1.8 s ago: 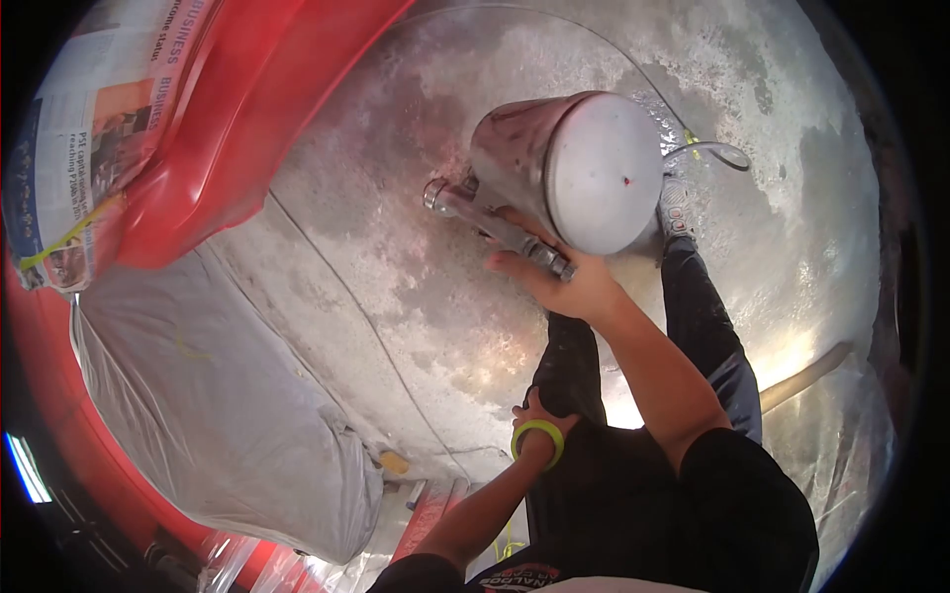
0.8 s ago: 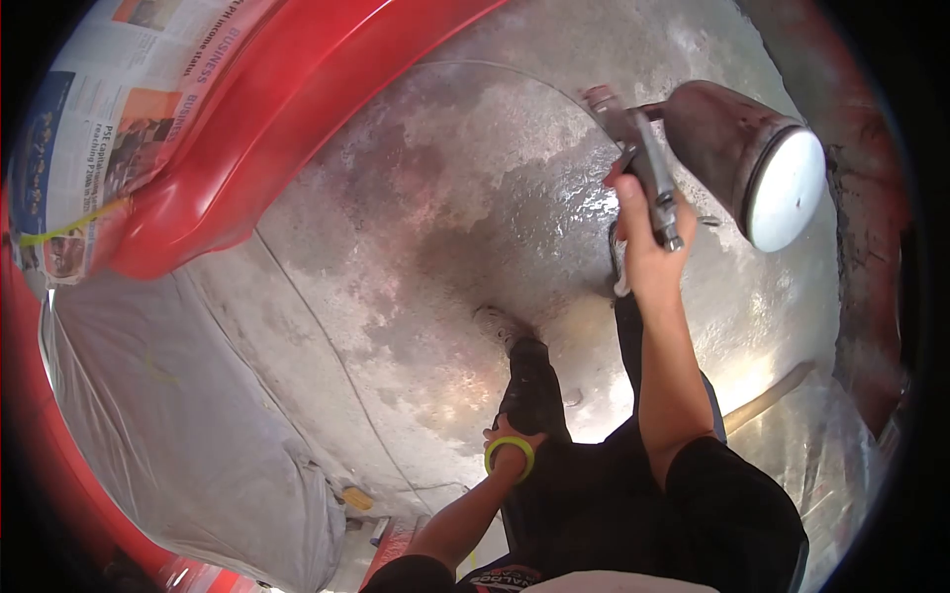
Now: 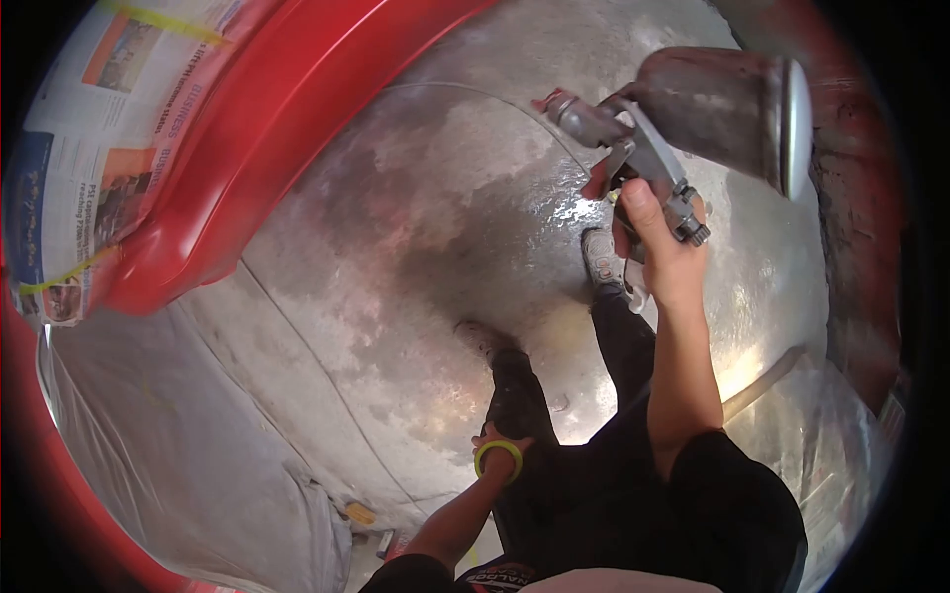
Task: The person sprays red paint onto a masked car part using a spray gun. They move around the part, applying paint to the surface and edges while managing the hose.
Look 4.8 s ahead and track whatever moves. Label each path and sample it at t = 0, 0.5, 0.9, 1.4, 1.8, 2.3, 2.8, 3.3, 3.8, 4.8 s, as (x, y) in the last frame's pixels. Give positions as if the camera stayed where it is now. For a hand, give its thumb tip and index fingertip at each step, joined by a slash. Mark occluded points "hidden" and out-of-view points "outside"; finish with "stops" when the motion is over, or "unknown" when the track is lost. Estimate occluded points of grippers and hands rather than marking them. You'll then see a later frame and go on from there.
metal spray gun with paint cup: (675, 133) (621, 152) (724, 82) (773, 17) hidden hidden hidden hidden hidden outside
left hand: (532, 441)/(489, 424) (534, 438)/(492, 423) (533, 437)/(486, 423) (492, 505)/(503, 506) (494, 516)/(500, 517) (459, 500)/(465, 506) (489, 473)/(490, 469) (462, 467)/(472, 478) (489, 467)/(498, 479) (487, 477)/(497, 483)
right hand: (634, 170)/(613, 171) (584, 201)/(581, 194) (675, 87)/(662, 105) (751, 50)/(737, 93) unknown

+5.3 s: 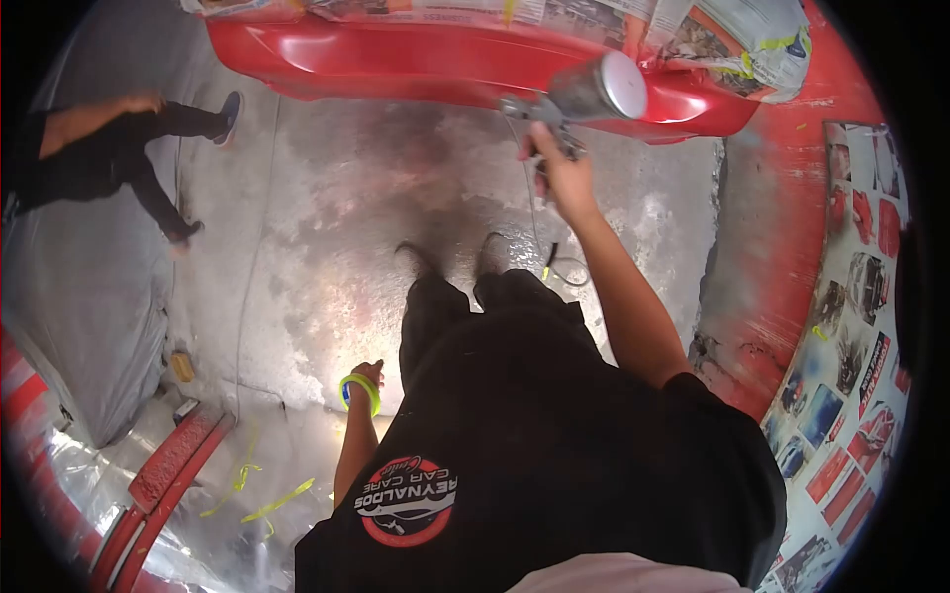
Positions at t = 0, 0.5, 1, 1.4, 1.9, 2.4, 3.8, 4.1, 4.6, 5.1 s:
metal spray gun with paint cup: (572, 107) (607, 114) (521, 79) (494, 101) (363, 59) (336, 65) (418, 105) (540, 155) (446, 119) (465, 170)
left hand: (381, 359)/(378, 372) (355, 354)/(357, 360) (268, 284)/(268, 296) (274, 288)/(269, 303) (266, 281)/(264, 297) (265, 296)/(262, 310) (265, 279)/(262, 292) (269, 284)/(266, 297) (266, 269)/(265, 284) (268, 295)/(263, 305)
right hand: (538, 125)/(531, 145) (565, 111)/(558, 132) (483, 81)/(477, 97) (458, 96)/(453, 108) (328, 72)/(328, 84) (304, 77)/(304, 92) (384, 127)/(387, 150) (490, 151)/(484, 176) (401, 140)/(407, 160) (422, 188)/(438, 197)

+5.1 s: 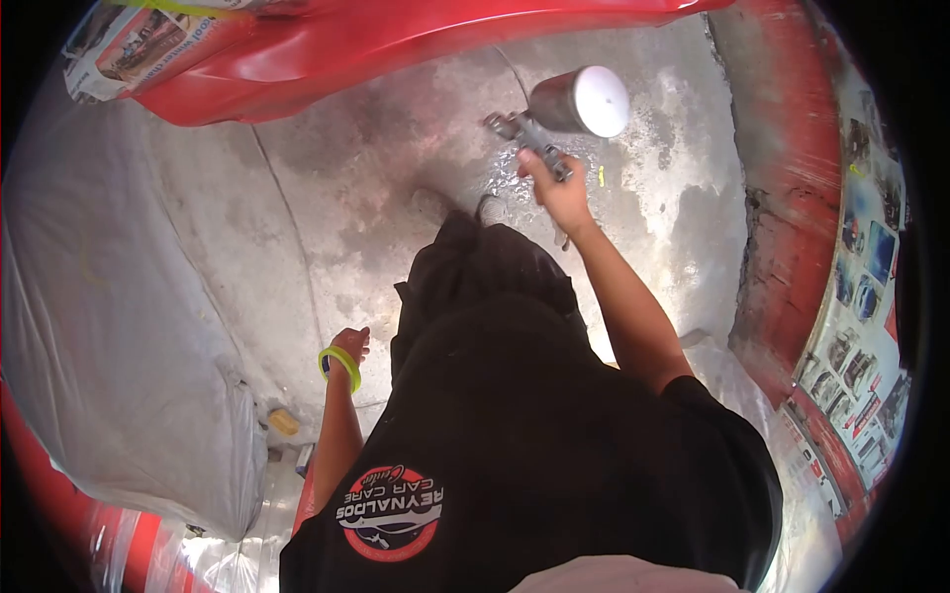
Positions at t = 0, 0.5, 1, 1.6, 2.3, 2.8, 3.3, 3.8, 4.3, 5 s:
metal spray gun with paint cup: (557, 119) (540, 148) (650, 139) (688, 130) (494, 131) (435, 154) (327, 185) (318, 145) (346, 105) (316, 84)
left hand: (369, 327)/(367, 338) (405, 349)/(403, 368) (416, 362)/(415, 385) (404, 354)/(406, 372) (364, 366)/(360, 377) (277, 354)/(281, 365) (272, 332)/(276, 346) (283, 352)/(284, 362) (279, 339)/(283, 351) (279, 340)/(280, 347)
right hand: (525, 154)/(531, 155) (517, 181)/(520, 172) (612, 138)/(607, 145) (645, 132)/(637, 147) (449, 170)/(474, 162) (385, 186)/(412, 183) (303, 224)/(316, 229) (283, 178)/(297, 190) (297, 142)/(315, 159) (283, 116)/(294, 142)

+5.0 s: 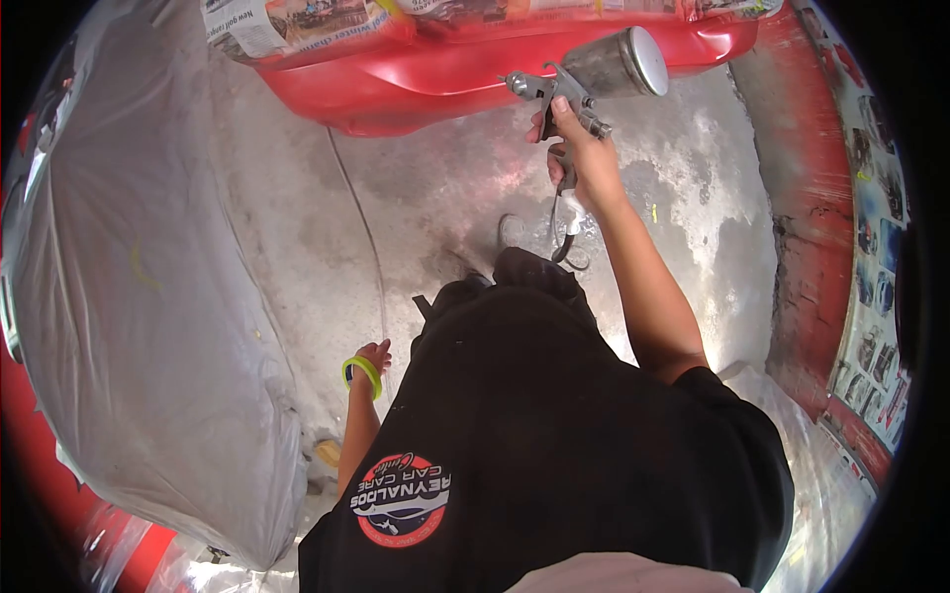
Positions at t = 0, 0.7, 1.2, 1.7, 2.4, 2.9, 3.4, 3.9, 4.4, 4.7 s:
metal spray gun with paint cup: (583, 86) (547, 100) (355, 154) (398, 209) (464, 246) (422, 251) (445, 249) (477, 229) (465, 228) (437, 231)
left hand: (390, 342)/(386, 352) (355, 320)/(351, 335) (279, 313)/(278, 324) (340, 333)/(328, 323) (349, 344)/(334, 304) (346, 339)/(335, 301) stops
right hand: (558, 98)/(542, 122) (501, 129)/(497, 144) (315, 199)/(344, 199) (364, 245)/(386, 242) (419, 256)/(434, 249) (390, 264)/(402, 256) (413, 259)/(424, 254) (444, 236)/(448, 236) (432, 233)/(434, 232) (407, 241)/(415, 239)

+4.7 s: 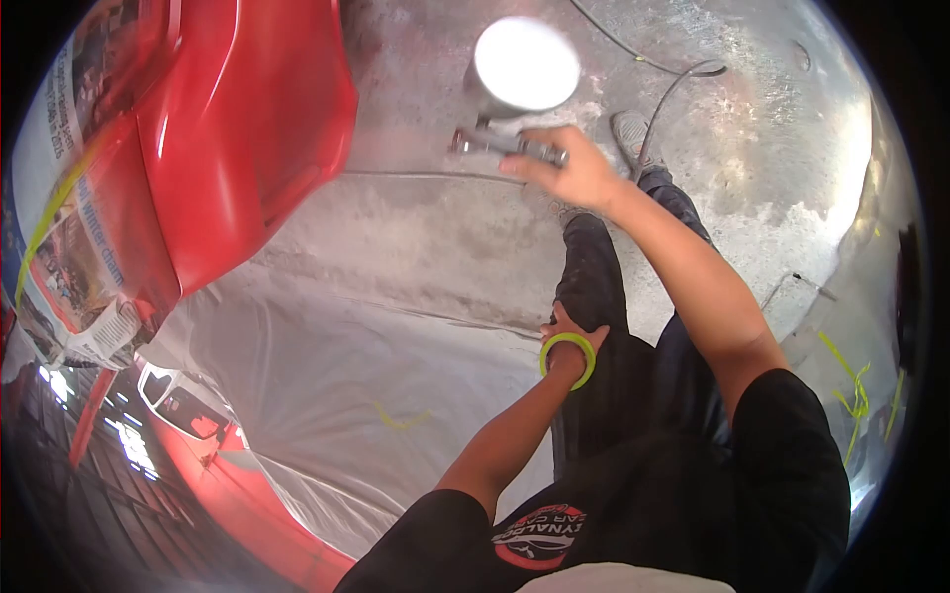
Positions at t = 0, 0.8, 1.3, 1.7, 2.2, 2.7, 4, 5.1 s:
metal spray gun with paint cup: (517, 98) (507, 137) (494, 177) (516, 223) (540, 232) (497, 193) (538, 82) (543, 5)
right hand: (503, 169)/(517, 145) (471, 200)/(488, 195) (452, 259)/(456, 234) (482, 293)/(490, 242) (480, 298)/(474, 220) (479, 246)/(460, 167) (490, 141)/(507, 125) (539, 54)/(539, 53)

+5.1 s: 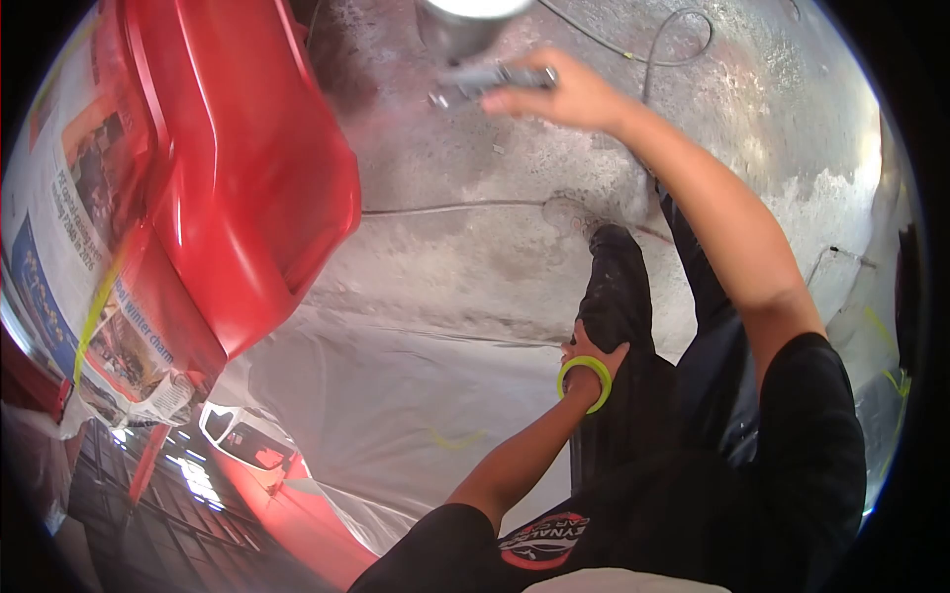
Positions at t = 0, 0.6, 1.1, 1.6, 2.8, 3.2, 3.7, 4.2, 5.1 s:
metal spray gun with paint cup: (478, 47) (446, 14) outside outside outside (315, 443) (215, 575) (207, 573) (271, 554)
left hand: (625, 348)/(577, 322) (627, 338)/(577, 310) (625, 333)/(575, 303) (625, 327)/(574, 295) (614, 337)/(567, 313) (587, 359)/(569, 349) (606, 444)/(609, 432) (504, 458)/(518, 456) (402, 432)/(415, 435)
right hand: (483, 109)/(493, 99) (473, 57)/(488, 54) outside outside (505, 118)/(535, 104) (375, 502)/(407, 454) (260, 576)/(285, 560) (246, 557)/(269, 543) (291, 554)/(304, 537)

